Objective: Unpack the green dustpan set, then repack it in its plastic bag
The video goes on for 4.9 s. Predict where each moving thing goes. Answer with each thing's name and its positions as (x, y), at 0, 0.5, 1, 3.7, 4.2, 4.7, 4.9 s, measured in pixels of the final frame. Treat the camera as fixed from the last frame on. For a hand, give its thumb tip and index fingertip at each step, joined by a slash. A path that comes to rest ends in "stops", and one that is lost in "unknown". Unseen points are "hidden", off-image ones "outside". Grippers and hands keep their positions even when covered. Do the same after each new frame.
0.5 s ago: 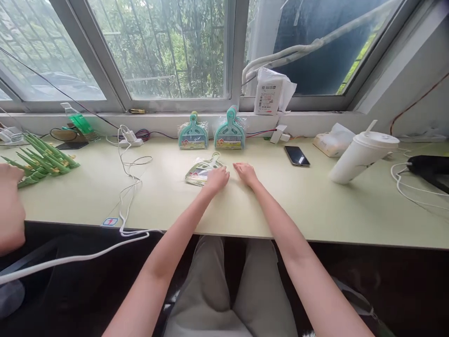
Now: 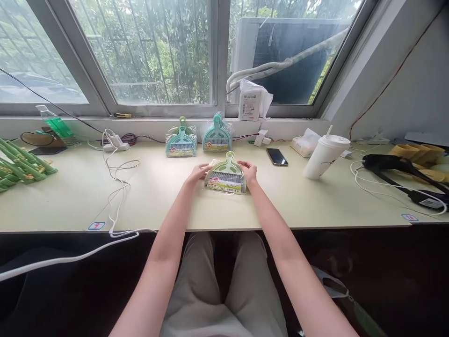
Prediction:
green dustpan: (227, 175) (218, 164) (217, 158) (217, 175) (215, 177) (216, 177) (231, 184)
green hand brush with grey bristles: (227, 174) (217, 161) (217, 156) hidden (258, 176) (257, 180) (247, 179)
colorful label card: (225, 186) (221, 173) (221, 168) (300, 185) stops
clear plastic bag: (226, 178) (218, 166) (216, 160) (179, 162) stops
left hand: (214, 166)/(211, 165) (207, 165)/(207, 163) (210, 166)/(209, 160) (204, 166)/(207, 169) (198, 168)/(198, 164) (200, 172)/(200, 170) (214, 173)/(216, 176)
right hand: (238, 162)/(238, 163) (239, 163)/(231, 164) (228, 168)/(232, 166) unknown

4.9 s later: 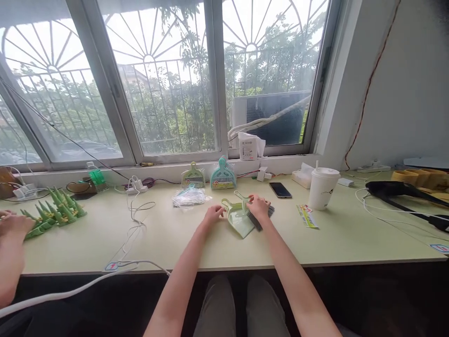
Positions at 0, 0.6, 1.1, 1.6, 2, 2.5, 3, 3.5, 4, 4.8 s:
green dustpan: (240, 219) (249, 222) (250, 224) (249, 222) (249, 221) (224, 206) (224, 203) (224, 205) (225, 205) (222, 199)
green hand brush with grey bristles: (255, 213) (249, 221) (251, 223) (250, 221) (249, 220) (225, 208) (224, 205) (224, 206) (225, 206) (222, 198)
colorful label card: (307, 216) (307, 216) (307, 216) (307, 216) (307, 216) (307, 216) (273, 213) (252, 224) (250, 219) (226, 205)
left hand: (223, 209)/(224, 211) (226, 214)/(228, 201) (225, 214)/(233, 208) (225, 213)/(230, 215) (224, 213)/(231, 214) (222, 202)/(223, 199) (219, 203)/(216, 199) stops
right hand: (249, 205)/(249, 199) (239, 214)/(239, 207) (240, 217)/(242, 210) (239, 216)/(241, 212) (239, 217)/(241, 212) (230, 193)/(230, 189) (285, 220)/(273, 213) (259, 226)/(251, 221) (252, 220)/(254, 218) (225, 206)/(230, 199)

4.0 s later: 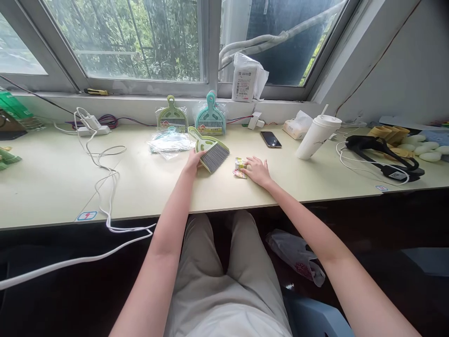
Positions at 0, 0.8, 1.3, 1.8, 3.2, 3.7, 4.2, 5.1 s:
green dustpan: (213, 153) (210, 146) (215, 144) (218, 147) (230, 145) (225, 144) (218, 158) (214, 151)
green hand brush with grey bristles: (213, 154) (210, 145) (214, 142) (217, 145) (230, 143) (224, 142) (217, 157) (213, 149)
colorful label card: (241, 168) (216, 153) (221, 151) (225, 151) (235, 148) (230, 147) (225, 160) (219, 154)
clear plastic bag: (173, 144) (173, 144) (173, 144) (172, 145) (199, 158) (182, 138) (176, 143) (196, 138)
left hand: (206, 152)/(202, 147) (207, 149)/(201, 144) (211, 153)/(206, 142) (185, 156)/(190, 152) (213, 162)/(211, 156) (187, 147)/(191, 143) (180, 152)/(186, 153) (203, 146)/(205, 145)
right hand: (241, 169)/(242, 166) (213, 153)/(218, 147) (222, 151)/(222, 149) (226, 152)/(227, 150) (237, 150)/(238, 148) (233, 148)/(233, 146) (228, 158)/(227, 156) (221, 152)/(223, 150)

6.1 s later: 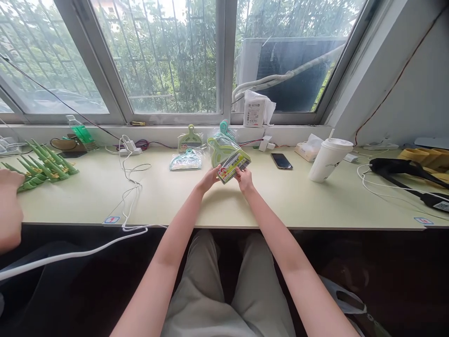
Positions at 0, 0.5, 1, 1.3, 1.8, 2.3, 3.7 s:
green dustpan: (229, 161) (229, 159) (233, 158) (234, 156) (223, 160) (220, 166) (225, 171)
green hand brush with grey bristles: (229, 160) (229, 158) (233, 157) (234, 155) (223, 159) (220, 164) (225, 170)
colorful label card: (233, 168) (233, 168) (237, 166) (238, 165) (226, 168) (221, 172) (225, 177)
clear plastic bag: (224, 152) (227, 153) (231, 153) (233, 154) (223, 161) (220, 167) (225, 172)
left hand: (221, 165)/(227, 165) (224, 167)/(227, 162) (231, 170)/(234, 167) (229, 169)/(232, 165) (216, 168)/(214, 163) (209, 171)/(211, 167) (218, 172)/(216, 166)

